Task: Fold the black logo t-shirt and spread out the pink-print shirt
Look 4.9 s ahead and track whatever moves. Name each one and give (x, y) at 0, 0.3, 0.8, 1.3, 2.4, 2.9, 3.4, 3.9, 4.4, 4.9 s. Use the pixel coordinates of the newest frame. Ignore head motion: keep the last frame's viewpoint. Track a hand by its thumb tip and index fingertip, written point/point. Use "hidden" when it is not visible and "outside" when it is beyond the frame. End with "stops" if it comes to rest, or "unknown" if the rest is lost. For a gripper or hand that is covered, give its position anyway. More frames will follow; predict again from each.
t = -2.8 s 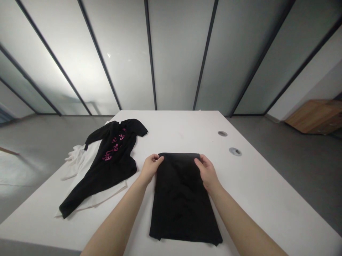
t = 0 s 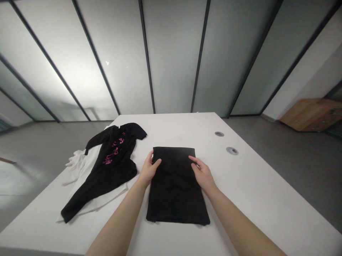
plain black folded t-shirt: (176, 182) (176, 183) (176, 182) (175, 180) (183, 170) (172, 162) (174, 183) (176, 189) (177, 190) (179, 188)
left hand: (162, 159)/(156, 150) (162, 160)/(156, 150) (162, 159)/(156, 150) (161, 160)/(155, 149) (177, 177)/(177, 164) (172, 172)/(169, 160) (166, 165)/(165, 171) (155, 164)/(148, 158) (157, 165)/(152, 165) (164, 162)/(164, 165)
right hand: (190, 164)/(187, 157) (190, 165)/(188, 158) (191, 164)/(188, 157) (193, 162)/(190, 155) (189, 164)/(189, 156) (184, 170)/(184, 161) (188, 172)/(193, 173) (192, 186)/(194, 186) (187, 175)/(185, 172) (188, 167)/(184, 166)

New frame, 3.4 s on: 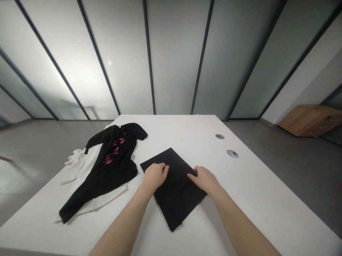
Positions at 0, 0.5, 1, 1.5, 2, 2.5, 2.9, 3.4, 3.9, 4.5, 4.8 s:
plain black folded t-shirt: (174, 185) (176, 190) (178, 192) (179, 190) (181, 188) (179, 185) (179, 187) (175, 178) (176, 173) (180, 159) (181, 158)
left hand: (167, 166)/(165, 172) (155, 165)/(148, 158) (157, 166)/(153, 166) (165, 162)/(164, 166) (169, 171)/(170, 167) (165, 164)/(168, 162) (159, 180)/(157, 176) (162, 162)/(165, 162) (164, 163)/(156, 153) (170, 170)/(169, 168) (174, 175)/(172, 173)
right hand: (188, 174)/(193, 174) (192, 187)/(194, 188) (187, 176)/(185, 174) (189, 168)/(184, 168) (190, 167)/(185, 164) (190, 166)/(184, 165) (197, 182)/(193, 175) (188, 164)/(182, 165) (190, 166)/(192, 155) (194, 166)/(192, 160) (198, 167)/(197, 161)

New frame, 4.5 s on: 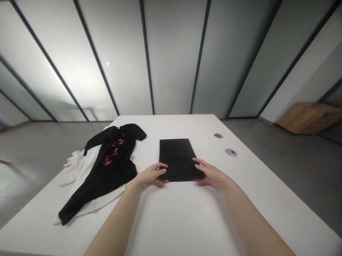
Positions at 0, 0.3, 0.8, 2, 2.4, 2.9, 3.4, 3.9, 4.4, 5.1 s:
plain black folded t-shirt: (178, 159) (180, 158) (215, 163) (232, 150) stops
black t-shirt with pink print: (111, 161) (111, 161) (111, 161) (111, 161) (110, 161) (111, 161) (112, 160) (135, 172) (140, 172) (164, 167)
left hand: (169, 170)/(168, 168) (173, 175)/(171, 173) (173, 172)/(171, 172) (164, 162)/(166, 163) (131, 158)/(121, 154) (129, 160)/(128, 161) (141, 153)/(138, 151) (175, 171)/(174, 170) (160, 161)/(160, 158) (160, 168)/(159, 164)
right hand: (193, 166)/(192, 160) (197, 166)/(196, 160) (213, 164)/(210, 159) (211, 161)/(212, 159) (209, 162)/(213, 158) (198, 163)/(199, 157) (196, 163)/(194, 158) (185, 171)/(181, 163) (194, 159)/(194, 164) (198, 160)/(199, 161)

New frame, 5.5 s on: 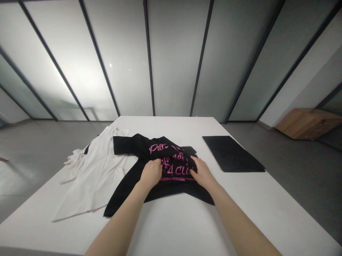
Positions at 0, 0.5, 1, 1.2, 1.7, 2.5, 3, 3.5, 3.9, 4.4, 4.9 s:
black t-shirt with pink print: (165, 169) (168, 173) (167, 177) (168, 179) (169, 178) (171, 183) (171, 182) (171, 185) (171, 182) (172, 182) (169, 172)
left hand: (160, 165)/(160, 167) (167, 166)/(168, 168) (157, 164)/(151, 159) (154, 161)/(149, 158) (156, 166)/(156, 171) (154, 162)/(151, 161) (154, 155)/(153, 161) (144, 165)/(153, 158) (144, 157)/(144, 158) (134, 152)/(139, 148) (138, 134)/(138, 127)
right hand: (192, 169)/(189, 157) (189, 165)/(188, 163) (183, 176)/(196, 186) (182, 175)/(192, 185) (187, 165)/(188, 159) (199, 163)/(201, 168) (199, 161)/(199, 153) (190, 167)/(190, 165) (208, 158)/(212, 159) (205, 166)/(200, 159) (199, 142)/(205, 141)

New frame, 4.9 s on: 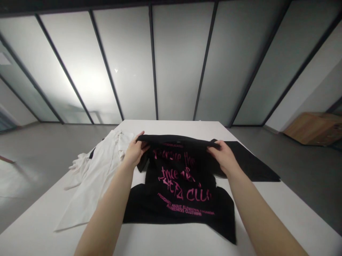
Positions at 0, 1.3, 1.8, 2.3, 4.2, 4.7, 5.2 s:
black t-shirt with pink print: (178, 181) (176, 180) (177, 200) (174, 173) (174, 181) (173, 167) (172, 169)
left hand: (144, 139)/(144, 132) (140, 144)/(140, 146) unknown
right hand: (207, 148)/(213, 147) (206, 145)/(205, 146) (233, 142)/(225, 152) (209, 140)/(209, 133) (200, 161)/(206, 172) (197, 147)/(198, 132) (181, 175)/(180, 165)

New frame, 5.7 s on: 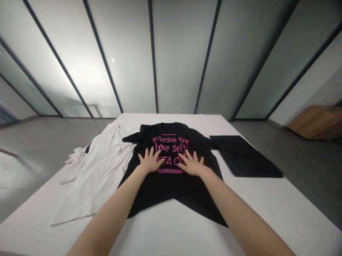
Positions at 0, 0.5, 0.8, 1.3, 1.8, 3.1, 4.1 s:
black t-shirt with pink print: (170, 161) (169, 151) (169, 150) (169, 152) (171, 158) (172, 163) (172, 178)
left hand: (164, 159)/(160, 150) (161, 147)/(159, 141) (159, 145)/(159, 141) (155, 147)/(155, 152) (160, 160)/(160, 156) (136, 167)/(135, 159) (150, 161)/(147, 155)
right hand: (177, 164)/(179, 154) (176, 150)/(178, 143) (178, 147)/(178, 141) (185, 147)/(186, 152) (188, 157)/(186, 159) (219, 169)/(214, 162) (191, 168)/(189, 162)

